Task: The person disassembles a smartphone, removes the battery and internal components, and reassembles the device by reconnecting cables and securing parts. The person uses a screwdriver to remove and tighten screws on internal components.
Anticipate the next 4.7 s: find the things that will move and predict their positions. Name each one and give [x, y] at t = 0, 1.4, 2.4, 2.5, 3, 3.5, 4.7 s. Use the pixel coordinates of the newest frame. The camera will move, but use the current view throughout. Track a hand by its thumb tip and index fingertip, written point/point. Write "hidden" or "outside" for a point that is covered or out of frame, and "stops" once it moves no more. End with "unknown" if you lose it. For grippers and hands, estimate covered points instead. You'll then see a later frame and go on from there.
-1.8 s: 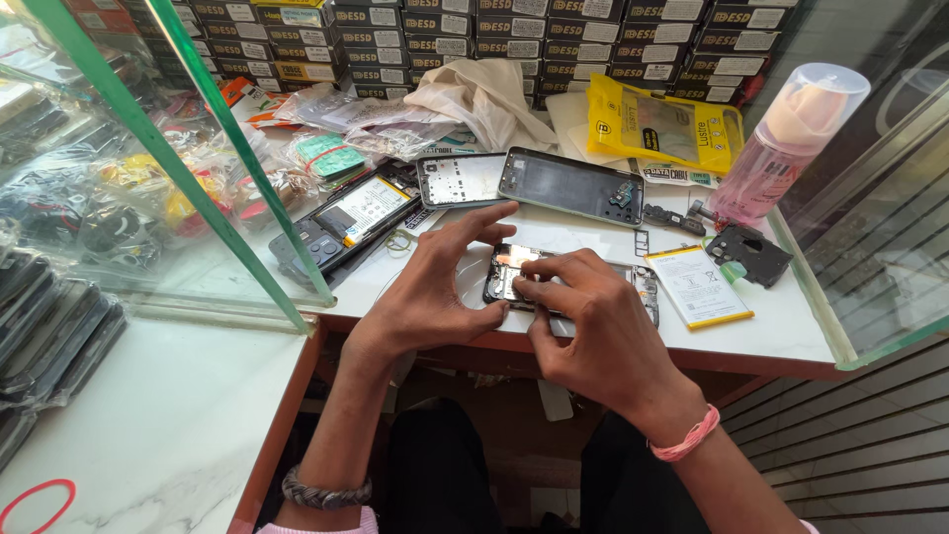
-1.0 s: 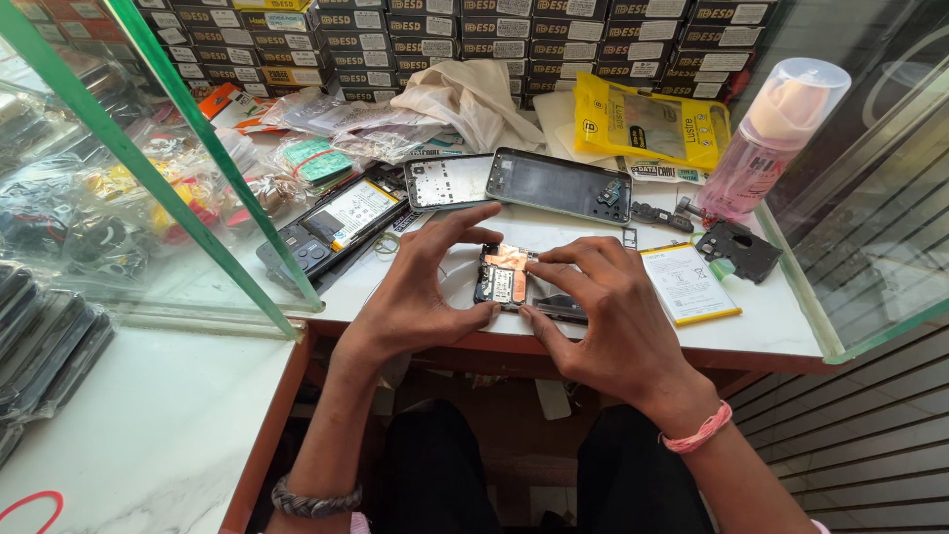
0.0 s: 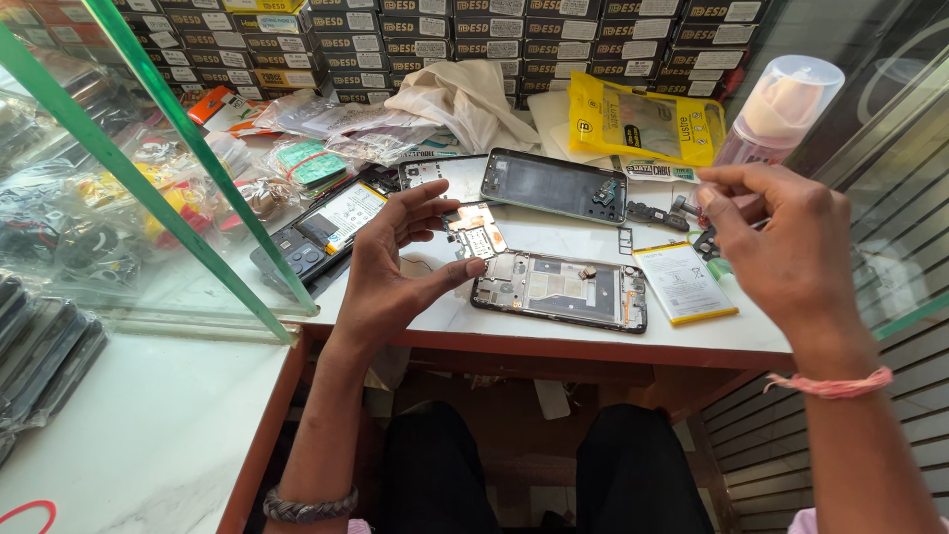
phone motherboard with copper shield: [474, 234] [468, 223] [476, 235] [481, 239] [493, 261] [518, 261] [505, 276]
white battery with yellow edges: [684, 283] [680, 274] [695, 278] [698, 283] [708, 288] stops
left hand: [483, 272]/[445, 184] [478, 260]/[440, 183] [483, 286]/[450, 181] [486, 289]/[455, 182] [482, 310]/[468, 194] [477, 277]/[466, 189] [495, 323]/[502, 225]
right hand: [703, 192]/[706, 168] [664, 309]/[719, 264] [703, 310]/[711, 295] [695, 308]/[703, 296] [569, 324]/[577, 265] [546, 270]/[552, 243] [528, 255]/[517, 236]

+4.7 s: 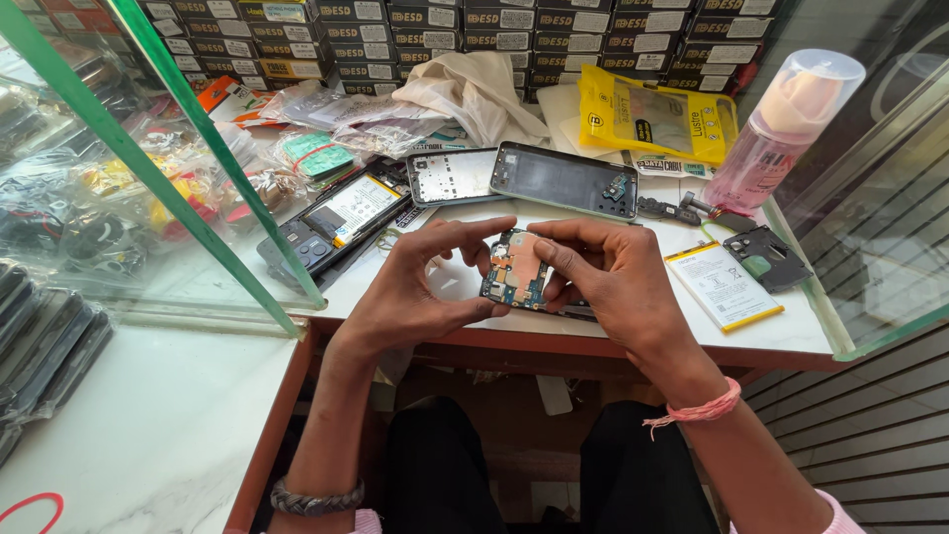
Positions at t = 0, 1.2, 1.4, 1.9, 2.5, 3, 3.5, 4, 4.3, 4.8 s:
opened smartphone chassis: [569, 298] [566, 286] [566, 285] [568, 286] [566, 283] [573, 280] [564, 279] stops
tiny camera module: [598, 267] [598, 267] [598, 267] [598, 267] [598, 267] [598, 267] [600, 267] [541, 264] [494, 262] [505, 260]
left hand: [505, 318]/[514, 219] [504, 305]/[502, 231] [497, 310]/[501, 230] [490, 294]/[497, 212] [506, 281]/[500, 274] [517, 288]/[519, 271] [478, 258]/[502, 232] [471, 258]/[494, 240] [474, 255]/[489, 235] [497, 263]/[494, 258]
right hand: [540, 249]/[528, 230] [541, 300]/[534, 249] [539, 299]/[533, 253] [539, 299]/[527, 261] [553, 308]/[533, 243] [701, 249]/[678, 232] [616, 278]/[605, 259] [553, 271]/[552, 255] [512, 271]/[502, 255] [510, 271]/[503, 254]

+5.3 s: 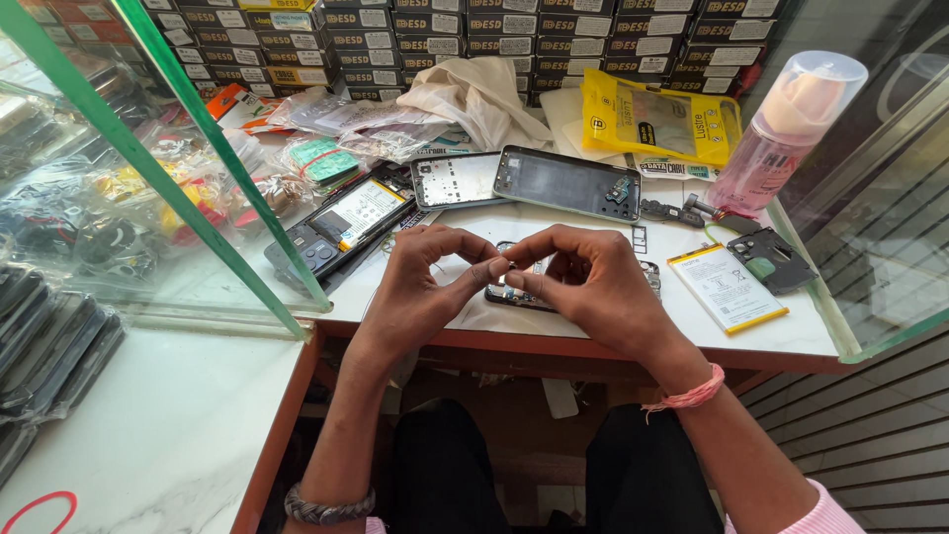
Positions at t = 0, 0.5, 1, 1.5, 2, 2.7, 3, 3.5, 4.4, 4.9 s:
left hand: [503, 269]/[496, 263] [499, 269]/[493, 267] [477, 259]/[486, 251] [469, 265]/[496, 237] [471, 266]/[498, 244] [483, 270]/[502, 244] stops
right hand: [517, 286]/[512, 265] [509, 284]/[505, 263] [513, 286]/[501, 266] [518, 289]/[493, 278] [510, 297]/[494, 282] [506, 289]/[498, 277] [512, 303]/[502, 288] [512, 306]/[502, 292] [513, 309]/[504, 295] [513, 308]/[500, 285]

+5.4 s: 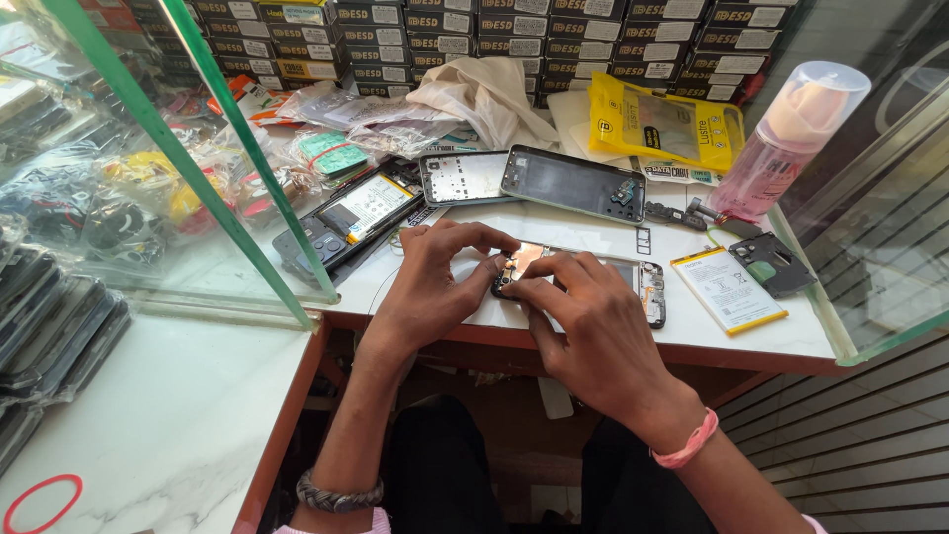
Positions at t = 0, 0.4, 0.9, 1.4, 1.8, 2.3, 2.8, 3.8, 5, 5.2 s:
white battery with yellow edges: [728, 289] [728, 289] [728, 289] [728, 289] [728, 289] [733, 283] [723, 289] [719, 261] [586, 281] [588, 283]
left hand: [502, 262]/[514, 245] [512, 271]/[516, 250] [515, 267]/[517, 243] [525, 274]/[526, 250] [527, 285]/[526, 248] [519, 283]/[527, 247] [517, 286]/[528, 249] [503, 240]/[513, 244] [542, 316]/[533, 213] [542, 317]/[531, 211]
right hand: [527, 309]/[510, 288] [588, 496]/[579, 484] unknown

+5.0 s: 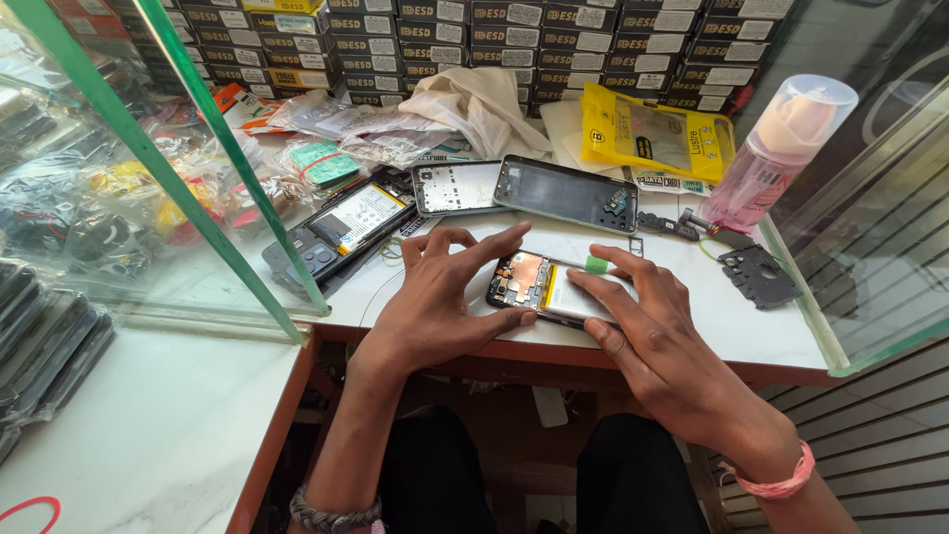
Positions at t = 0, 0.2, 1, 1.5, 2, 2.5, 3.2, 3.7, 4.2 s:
white battery with yellow edges: [578, 294] [580, 296] [585, 295] [588, 294] [594, 294] [591, 291] [603, 286] stops
opened smartphone chassis: [569, 292] [570, 295] [575, 294] [577, 294] [577, 293] [582, 289] [593, 285] [591, 291] [585, 286]
left hand: [534, 330]/[526, 226] [535, 330]/[524, 224] [539, 333]/[527, 244] [537, 331]/[529, 247] [535, 328]/[524, 247] [572, 313]/[553, 225] [582, 318]/[549, 248] [568, 298]/[554, 273] [563, 290]/[545, 266]
right hand: [592, 328]/[576, 279] [590, 330]/[579, 275] [597, 326]/[576, 276] [595, 325]/[582, 274] [589, 323]/[594, 256] [580, 331]/[598, 237] [608, 325]/[615, 242] [612, 324]/[618, 284] [614, 327]/[616, 284]

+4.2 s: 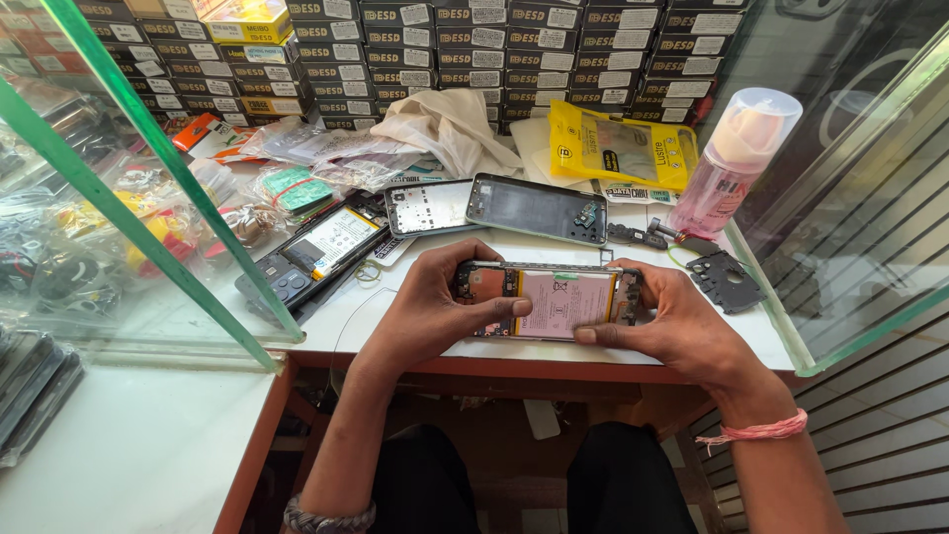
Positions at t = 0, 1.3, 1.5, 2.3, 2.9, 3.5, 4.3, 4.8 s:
phone motherboard with copper shield: [488, 286] [520, 217] [534, 219] [554, 232] [557, 235] [560, 245] [564, 251] [568, 253]
white battery with yellow edges: [565, 303] [559, 288] [564, 297] [571, 311] [572, 313] [575, 327] [578, 333] [579, 334]
opened smartphone chassis: [550, 301] [549, 272] [557, 279] [567, 293] [567, 297] [569, 309] stops
left hand: [526, 307]/[509, 284] [521, 274]/[515, 250] [525, 269]/[529, 254] [545, 303]/[547, 293] [549, 307]/[552, 293] [555, 321]/[549, 310] [556, 330]/[551, 317] [557, 333]/[552, 320]
right hand: [580, 340]/[582, 297] [570, 289]/[553, 274] [572, 294]/[555, 280] [590, 273]/[563, 273] [597, 267]/[567, 263] [594, 269]/[571, 274] [596, 274]/[569, 272] [597, 278]/[574, 278]

